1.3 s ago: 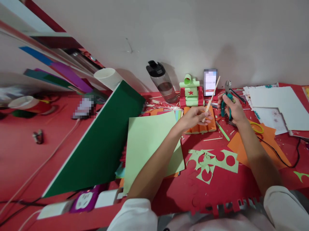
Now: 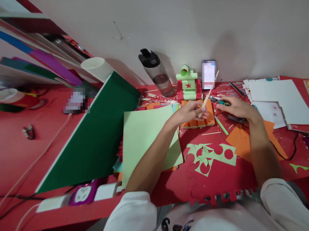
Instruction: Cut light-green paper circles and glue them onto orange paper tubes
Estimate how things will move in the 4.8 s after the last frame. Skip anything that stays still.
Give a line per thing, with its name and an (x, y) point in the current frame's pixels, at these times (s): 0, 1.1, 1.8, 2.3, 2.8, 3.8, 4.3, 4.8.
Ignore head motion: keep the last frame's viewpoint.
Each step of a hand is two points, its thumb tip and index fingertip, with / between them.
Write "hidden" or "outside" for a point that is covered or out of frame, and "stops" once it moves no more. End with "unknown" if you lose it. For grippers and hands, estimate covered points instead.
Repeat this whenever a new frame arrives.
teal-handled cutting pliers: (222, 103) (221, 104) (227, 100) (224, 110) (210, 115) (240, 106) (254, 111) (257, 111)
thin wooden stick: (209, 95) (213, 94) (217, 92) (219, 101) (207, 97) (205, 98) hidden hidden
left hand: (210, 109)/(205, 113) (210, 113)/(203, 116) (199, 119)/(197, 123) (198, 118)/(196, 120) (198, 114)/(212, 105) (192, 115)/(203, 113) (206, 133)/(207, 139) (196, 140)/(209, 135)
right hand: (215, 106)/(214, 105) (214, 108)/(212, 106) (219, 102)/(217, 99) (218, 112)/(217, 107) (204, 118)/(208, 113) (233, 109)/(237, 104) (238, 116)/(236, 109) (222, 134)/(220, 136)

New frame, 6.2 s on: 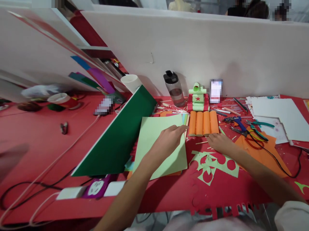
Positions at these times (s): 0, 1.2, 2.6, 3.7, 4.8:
thin wooden stick: hidden (216, 121) (204, 118) (205, 118) (213, 117)
short wooden stick: (203, 143) (203, 143) (203, 143) (203, 143) (214, 120)
left hand: (178, 133)/(187, 129) (202, 125)/(206, 126) (215, 138)/(217, 129) (211, 143)/(214, 137) (207, 124)/(207, 125)
right hand: (211, 140)/(208, 141) (220, 124)/(221, 127) (209, 117)/(208, 119) (210, 116)/(208, 117) (219, 113)/(215, 113)

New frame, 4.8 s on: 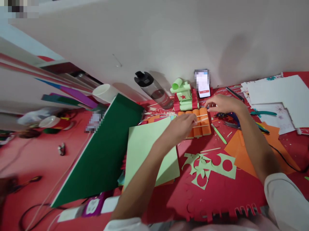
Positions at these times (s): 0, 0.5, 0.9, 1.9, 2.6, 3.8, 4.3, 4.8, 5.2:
thin wooden stick: (202, 116) (202, 115) (198, 116) (194, 117) (199, 114) stops
short wooden stick: (202, 120) (200, 117) (197, 119) (194, 118) (199, 116) stops
left hand: (195, 124)/(196, 126) (193, 118)/(195, 119) (183, 113)/(187, 114) (182, 117)/(189, 117) (190, 117)/(194, 118) (190, 116)/(193, 117) (190, 116)/(193, 117) (186, 117)/(192, 117) (184, 116)/(189, 115)
right hand: (209, 110)/(205, 110) (207, 112)/(205, 114) (205, 111)/(203, 112) (199, 116)/(198, 116) (207, 113)/(204, 114) (210, 113)/(207, 114) stops

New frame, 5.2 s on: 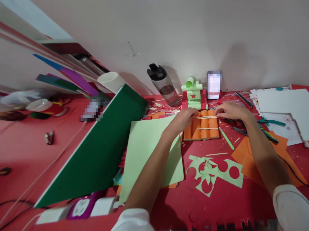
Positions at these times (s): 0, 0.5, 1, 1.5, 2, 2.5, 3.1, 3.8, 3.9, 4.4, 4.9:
thin wooden stick: (207, 117) (209, 117) (209, 110) (205, 101) (207, 101) (209, 101) (209, 102) (211, 99) (212, 98) (206, 102) (205, 104)
short wooden stick: (207, 118) (209, 118) (210, 110) (208, 103) (207, 102) (210, 101) (210, 102) (212, 100) (213, 99) (207, 103) (206, 105)
left hand: (192, 116)/(198, 116) (198, 118)/(202, 119) (205, 117)/(205, 118) (208, 112)/(204, 107) (209, 112)/(206, 98) (206, 113)/(210, 104) (203, 112)/(206, 114) (202, 117)/(208, 119) (205, 117)/(206, 121) (210, 110)/(205, 112) (210, 112)/(205, 114)
right hand: (219, 115)/(216, 116) (217, 117)/(214, 118) (213, 104)/(212, 103) (204, 104)/(205, 104) (204, 103)/(204, 99) (206, 99)/(208, 98) (206, 100)/(210, 99) (206, 98)/(212, 99) (208, 98)/(212, 98) (202, 105)/(207, 104) (201, 106)/(204, 108)

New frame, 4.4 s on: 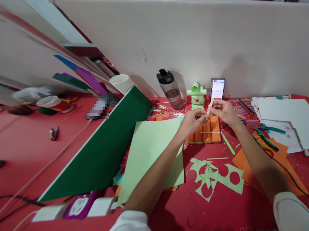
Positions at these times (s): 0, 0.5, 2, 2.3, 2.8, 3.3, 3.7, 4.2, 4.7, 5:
thin wooden stick: (210, 107) (209, 109) (206, 113) (206, 113) (209, 115) stops
short wooden stick: (211, 108) (210, 110) (207, 113) (207, 114) (210, 116) stops
light-green pen: (228, 144) (228, 144) (228, 144) (228, 144) (228, 144) (228, 144) (228, 144) (227, 132) (231, 147) (231, 147)
left hand: (213, 115)/(208, 117) (213, 117)/(208, 118) (213, 119)/(208, 120) (212, 118)/(206, 121) (216, 121)/(210, 123) stops
right hand: (206, 109)/(210, 109) (205, 110)/(208, 112) (209, 110)/(207, 109) (223, 110)/(220, 107) (256, 142)/(251, 138) (259, 141)/(253, 140) (230, 141)/(233, 137) (228, 135)/(229, 133) (237, 137)/(238, 138) (254, 139)/(252, 142)

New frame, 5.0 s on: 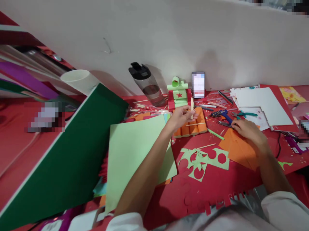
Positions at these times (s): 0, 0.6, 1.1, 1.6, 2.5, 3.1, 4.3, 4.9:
teal-handled cutting pliers: (243, 116) (242, 116) (239, 104) (204, 103) (204, 103) (204, 102) (208, 98) (191, 107)
thin wooden stick: (192, 107) (192, 107) (193, 106) (194, 107) (196, 108) (195, 108) (196, 107) (192, 123)
short wooden stick: (193, 108) (193, 108) (194, 107) (195, 107) (197, 108) (196, 108) (187, 108) (183, 119)
left hand: (198, 111)/(194, 113) (199, 111)/(195, 113) (200, 111)/(196, 114) (200, 111)/(196, 114) (200, 113)/(197, 116) (201, 113)/(196, 116) (189, 114)/(184, 118) (190, 109)/(194, 102)
right hand: (234, 124)/(233, 127) (239, 121)/(241, 114) (238, 107)/(237, 107) (209, 109)/(208, 106) (209, 109)/(207, 106) (209, 110)/(208, 107) (210, 106)/(207, 102) (199, 111)/(198, 108)

